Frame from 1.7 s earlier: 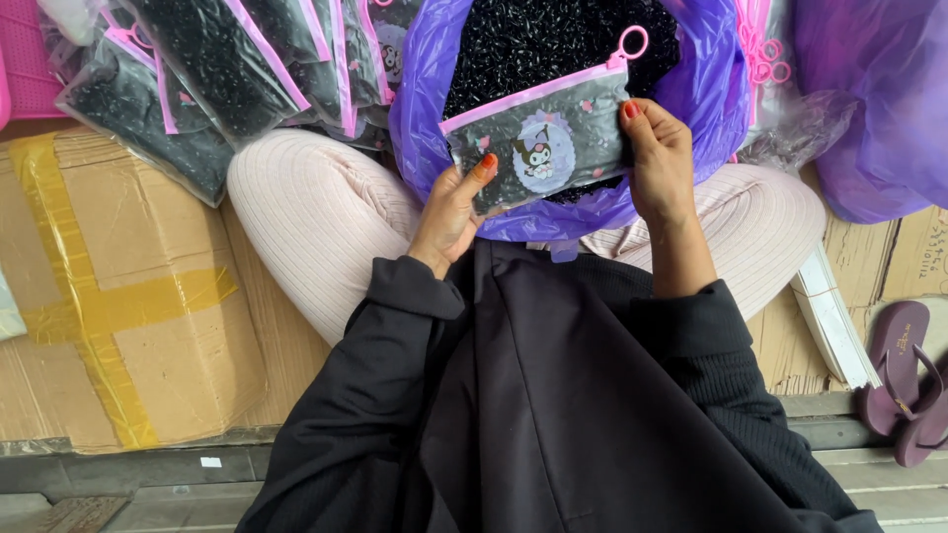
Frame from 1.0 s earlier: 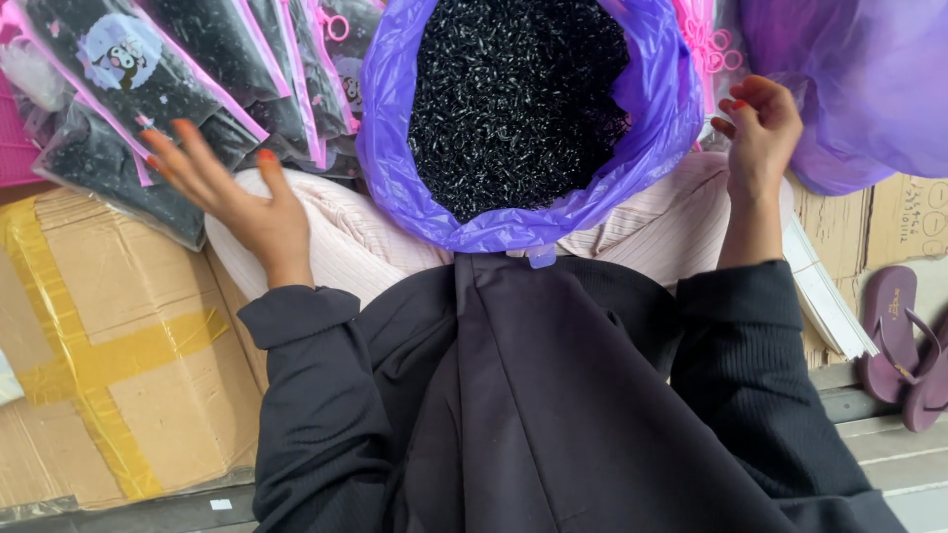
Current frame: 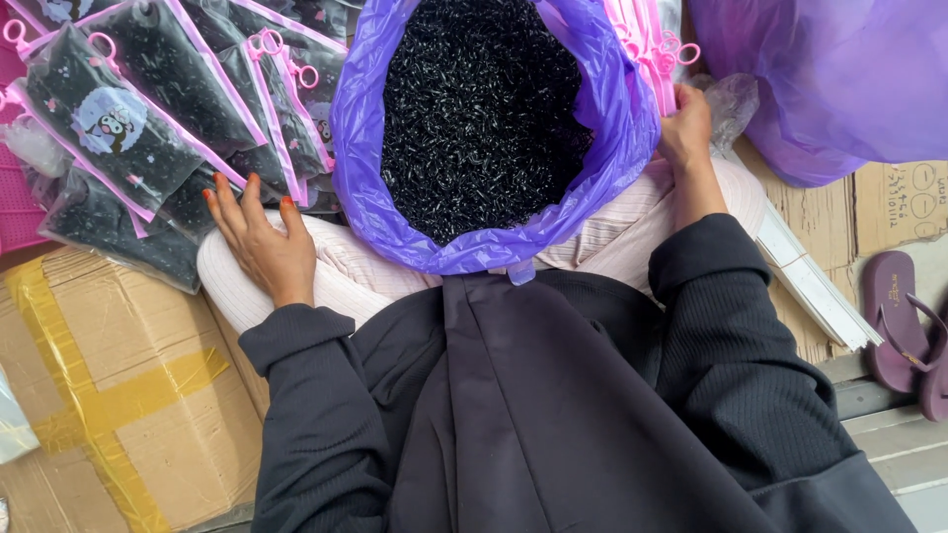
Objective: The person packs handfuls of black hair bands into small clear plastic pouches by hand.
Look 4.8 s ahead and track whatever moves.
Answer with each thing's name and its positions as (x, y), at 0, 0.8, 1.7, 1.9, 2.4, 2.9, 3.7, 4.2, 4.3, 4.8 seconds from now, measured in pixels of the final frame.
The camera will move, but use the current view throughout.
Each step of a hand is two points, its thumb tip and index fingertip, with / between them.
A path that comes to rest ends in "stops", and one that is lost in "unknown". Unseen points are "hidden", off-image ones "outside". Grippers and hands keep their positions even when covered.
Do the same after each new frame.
clear pouch with pink zipper: (662, 52) (522, 102) (494, 233) (481, 247) (495, 236) (488, 194) (456, 171) (488, 196) (511, 207) (528, 246)
left hand: (279, 204)/(256, 177) (484, 201)/(468, 169) (479, 214)/(478, 214) (470, 225)/(467, 222) (468, 233)/(472, 234) (485, 210)/(483, 211) (440, 193)/(433, 205) (481, 196)/(470, 204) (487, 190)/(477, 199) (515, 199)/(498, 208)
right hand: (637, 102)/(651, 97) (601, 175)/(591, 156) (486, 210)/(489, 202) (517, 201)/(517, 192) (527, 198)/(524, 194) (494, 192)/(497, 183) (490, 224)/(494, 194) (491, 210)/(497, 216) (494, 225)/(502, 230) (559, 289)/(555, 273)

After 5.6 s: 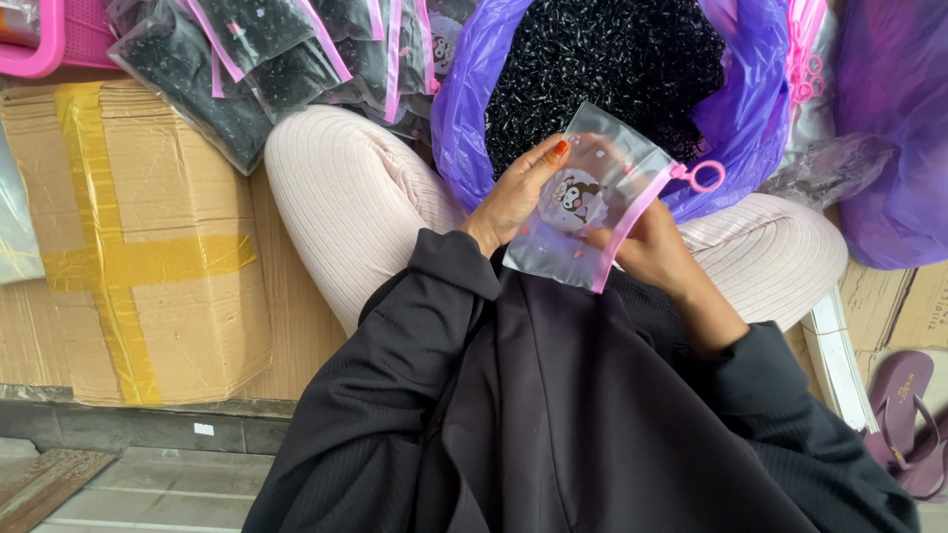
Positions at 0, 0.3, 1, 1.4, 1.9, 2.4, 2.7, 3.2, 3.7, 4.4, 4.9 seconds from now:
clear pouch with pink zipper: (587, 200) (572, 193) (530, 172) (506, 165) (501, 160) (524, 153) (541, 128) (577, 120) (574, 129) (555, 122) (581, 130)
handful of black hair bands: hidden hidden hidden hidden (643, 95) (636, 107) (632, 114) (631, 102) (583, 149) (562, 127) (587, 142)
left hand: (559, 150)/(578, 137) (544, 152)/(558, 145) (510, 173)/(493, 110) (473, 159)/(465, 105) (469, 152)/(464, 97) (510, 138)/(494, 83) (533, 116)/(506, 68) (584, 117)/(552, 68) (567, 128)/(540, 78) (539, 109)/(510, 84) (570, 122)/(537, 84)
right hand: (562, 229)/(576, 185) (539, 233)/(550, 184) (582, 172)/(566, 164) (536, 141)/(573, 58) (624, 127)/(663, 91) (530, 183)/(536, 138) (616, 134)/(617, 103) (608, 115)/(609, 74) (625, 139)/(588, 124) (666, 137)/(656, 120) (631, 122)/(625, 97)

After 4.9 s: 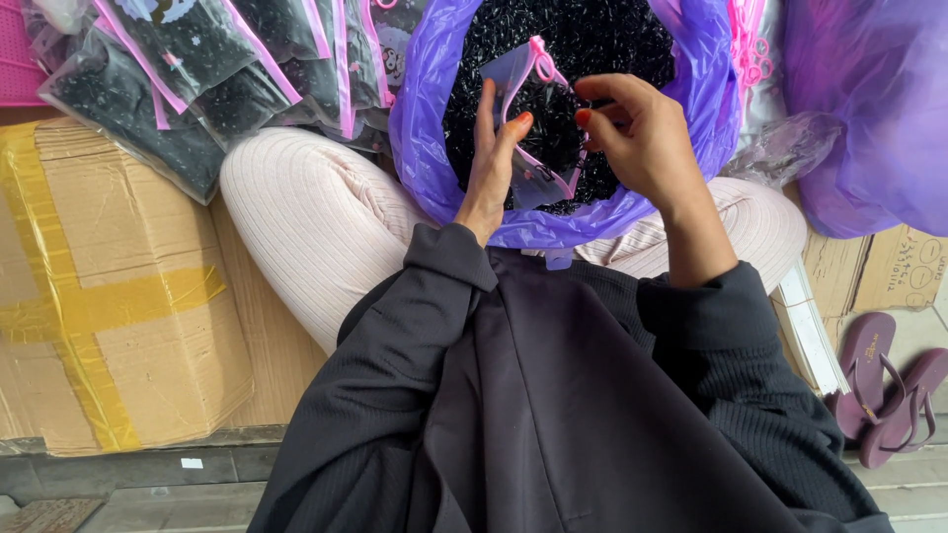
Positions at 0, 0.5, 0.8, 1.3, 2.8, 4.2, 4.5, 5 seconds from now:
clear pouch with pink zipper: (535, 124) (544, 137) (557, 134) (535, 122) (537, 119) (558, 105) (557, 149) (540, 141)
handful of black hair bands: (542, 136) (541, 143) (552, 143) (534, 134) (536, 129) (558, 114) (558, 159) (540, 149)
left hand: (522, 118)/(488, 81) (536, 118)/(531, 88) (530, 113)/(543, 92) (522, 108)/(526, 112) (524, 133)/(533, 117) (563, 173)/(560, 157) (551, 150)/(540, 54) (513, 116)/(509, 80)
right hand: (583, 113)/(575, 89) (551, 168)/(536, 158) (554, 138)/(539, 105) (560, 158)/(539, 143) (577, 160)/(559, 108) (589, 127)/(590, 121) (600, 155)/(590, 146) (607, 153)/(591, 99)

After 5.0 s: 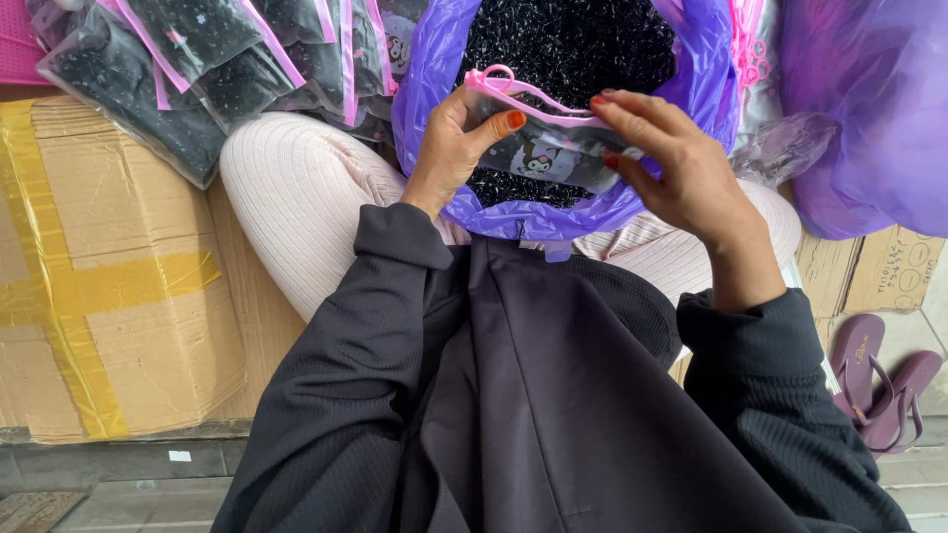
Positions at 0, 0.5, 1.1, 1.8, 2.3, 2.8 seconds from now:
clear pouch with pink zipper: (545, 144) (572, 167) (575, 168) (567, 158) (565, 157) (554, 129)
handful of black hair bands: (545, 151) (572, 173) (575, 174) (567, 167) (562, 165) (551, 136)
left hand: (519, 118)/(515, 83) (563, 157)/(567, 108) (557, 157)/(561, 112) (531, 128)/(541, 121) (499, 112)/(517, 133) (455, 91)/(478, 100)
right hand: (611, 156)/(597, 103) (565, 195)/(554, 158) (591, 171)/(561, 125) (612, 138)/(613, 103) (585, 122)/(597, 114) (606, 171)/(597, 127)

